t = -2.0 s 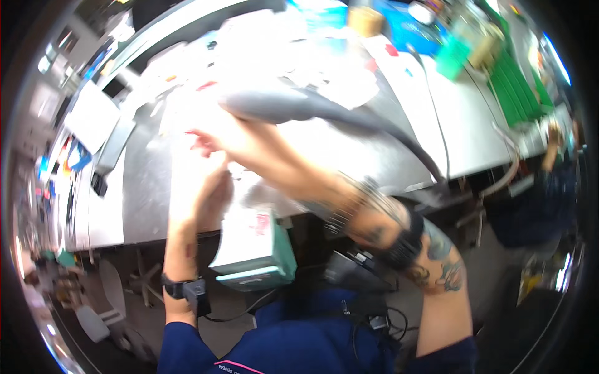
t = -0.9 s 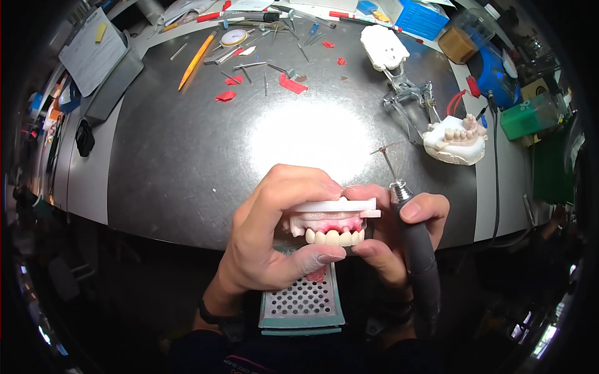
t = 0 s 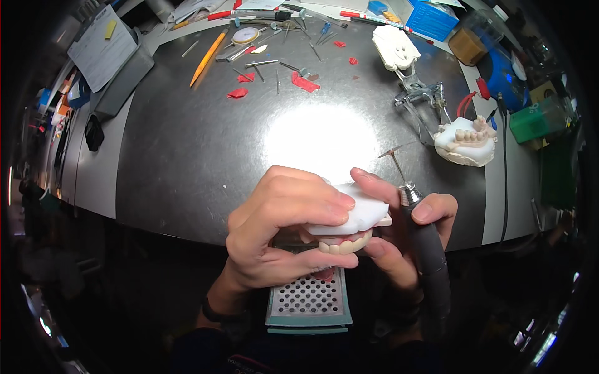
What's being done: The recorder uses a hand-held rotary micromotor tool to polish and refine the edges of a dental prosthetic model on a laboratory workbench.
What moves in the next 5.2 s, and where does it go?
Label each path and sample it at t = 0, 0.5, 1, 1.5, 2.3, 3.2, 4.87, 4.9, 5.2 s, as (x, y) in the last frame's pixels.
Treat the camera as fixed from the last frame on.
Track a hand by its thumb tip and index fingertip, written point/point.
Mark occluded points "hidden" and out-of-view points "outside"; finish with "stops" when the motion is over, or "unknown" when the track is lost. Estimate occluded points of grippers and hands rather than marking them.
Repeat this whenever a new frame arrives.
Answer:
dark grey micromotor handpiece: (428, 249) (430, 246) (430, 244) (426, 243) (437, 210) (455, 227) hidden hidden hidden
upper dental model with white base and teeth: (346, 223) (345, 224) (344, 221) (344, 220) (366, 199) (382, 197) hidden hidden hidden
left hand: (354, 252)/(340, 211) (343, 234)/(336, 205) (345, 234)/(337, 202) (338, 230)/(347, 203) (353, 244)/(349, 203) (371, 240)/(348, 197) (366, 233)/(360, 201) (364, 231)/(359, 199) (371, 236)/(372, 198)
right hand: (364, 248)/(414, 203) (365, 248)/(418, 202) (361, 250)/(419, 203) (368, 240)/(410, 197) (396, 209)/(416, 170) (417, 213)/(431, 166) (371, 184)/(373, 146) (368, 182)/(370, 144) (359, 182)/(365, 145)

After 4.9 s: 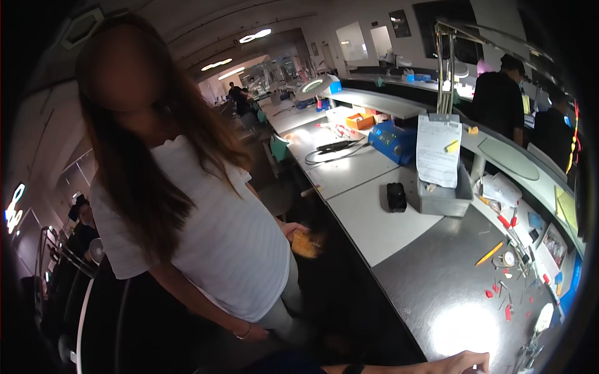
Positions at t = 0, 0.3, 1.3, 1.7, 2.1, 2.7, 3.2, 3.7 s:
right hand: (487, 371)/(500, 357) (485, 369)/(499, 356) outside/(497, 362) outside unknown

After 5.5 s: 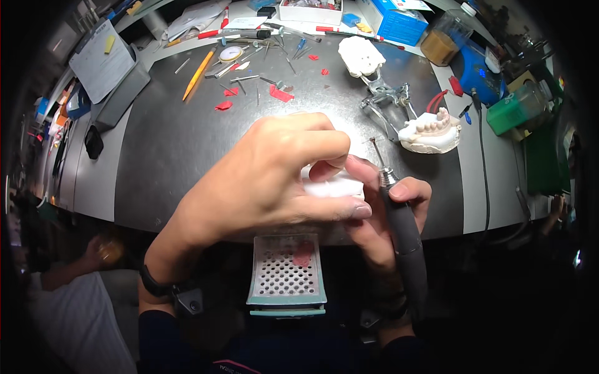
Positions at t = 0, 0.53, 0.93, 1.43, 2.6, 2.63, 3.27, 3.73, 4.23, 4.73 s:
dark grey micromotor handpiece: (404, 234) (405, 229) (401, 232) (403, 225) (484, 243) (489, 245) (393, 217) (366, 175) (360, 173) (356, 169)
upper dental model with white base and teeth: (334, 185) (325, 212) (327, 219) (325, 216) (276, 185) (280, 186) hidden hidden (275, 189) (275, 189)
thin brown cutting disc bit: (373, 140) (362, 144) (349, 148) (340, 145) hidden hidden hidden hidden hidden hidden
left hand: (347, 210)/(325, 172) (320, 243)/(316, 190) (317, 249)/(312, 200) (320, 244)/(315, 200) (279, 169)/(266, 150) (281, 166)/(270, 150) (322, 179)/(340, 139) (330, 121)/(345, 107) (212, 89)/(222, 71) (262, 93)/(281, 77)
right hand: (346, 224)/(395, 190) (345, 237)/(399, 199) (342, 243)/(394, 203) (346, 239)/(389, 195) (469, 222)/(451, 210) (475, 226)/(459, 213) (343, 254)/(366, 215) (398, 153)/(381, 168) (369, 184)/(359, 176) (356, 182)/(347, 172)

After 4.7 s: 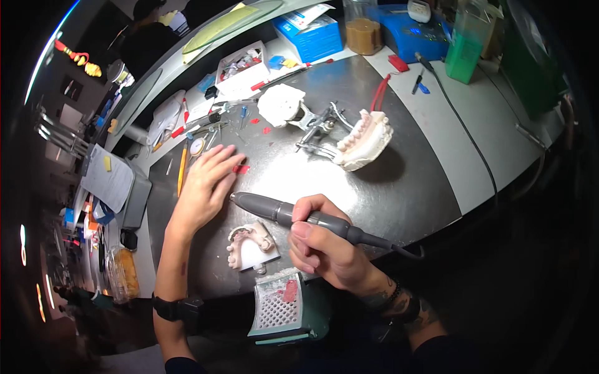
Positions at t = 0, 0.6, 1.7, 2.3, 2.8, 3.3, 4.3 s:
dark grey micromotor handpiece: (298, 216) (300, 216) (290, 216) (298, 221) (303, 218) (309, 209) (420, 152)
green polishing wheel bit: hidden hidden (193, 222) (200, 214) (208, 204) (222, 199) (361, 69)
left hand: (228, 173)/(237, 154) (217, 120)/(218, 108) (179, 232)/(183, 219) (204, 213)/(199, 199) (203, 205)/(204, 193) (229, 215)/(224, 190) (278, 265)/(263, 221)
right hand: (297, 229)/(294, 220) (311, 229)/(311, 217) (298, 228)/(296, 216) (329, 227)/(322, 223) (344, 219)/(332, 214) (349, 218)/(332, 207) (370, 147)/(388, 103)

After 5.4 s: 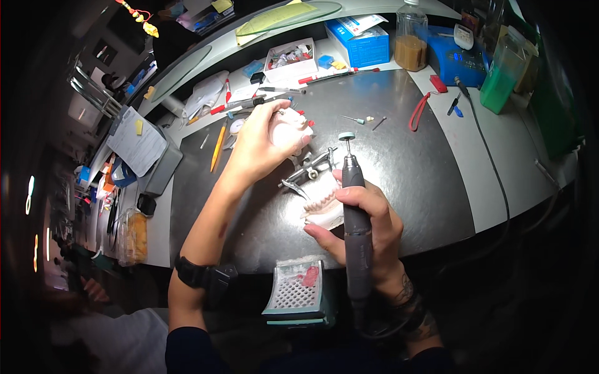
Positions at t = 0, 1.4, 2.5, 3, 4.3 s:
dark grey micromotor handpiece: (357, 229) (365, 242) (368, 187) (356, 177) hidden
upper dental model with white base and teeth: (288, 129) (285, 175) (307, 196) hidden hidden
metal articulator with plaster casts: (315, 185) (305, 218) (329, 207) (323, 206) hidden
green polishing wheel bit: (347, 137) (338, 156) (325, 126) (312, 128) hidden
left hand: (302, 139)/(286, 102) (289, 179)/(301, 150) (268, 200)/(252, 162) (294, 206)/(286, 166) (103, 324)/(89, 276)
right hand: (313, 225)/(347, 191) (321, 249)/(347, 209) (336, 201)/(358, 157) (324, 197)/(341, 153) unknown

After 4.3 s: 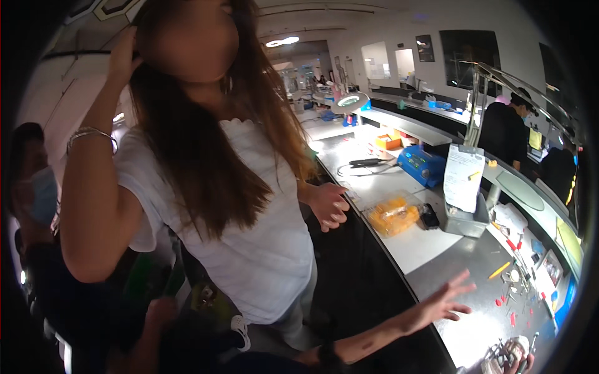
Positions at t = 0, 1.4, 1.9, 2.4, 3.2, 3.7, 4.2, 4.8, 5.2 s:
upper dental model with white base and teeth: hidden hidden hidden (493, 373) (502, 353) (500, 355) (500, 355) (500, 355) hidden
metal articulator with plaster casts: hidden (502, 358) (498, 354) (490, 373) (498, 356) (496, 358) (494, 360) (495, 357) (497, 356)
left hand: (406, 257)/(447, 230) (524, 339)/(530, 331) (506, 345)/(520, 332) (490, 369)/(506, 362) (499, 353)/(515, 337) (495, 357)/(513, 340) (517, 345)/(525, 331) (514, 351)/(523, 332) (511, 352)/(520, 333)

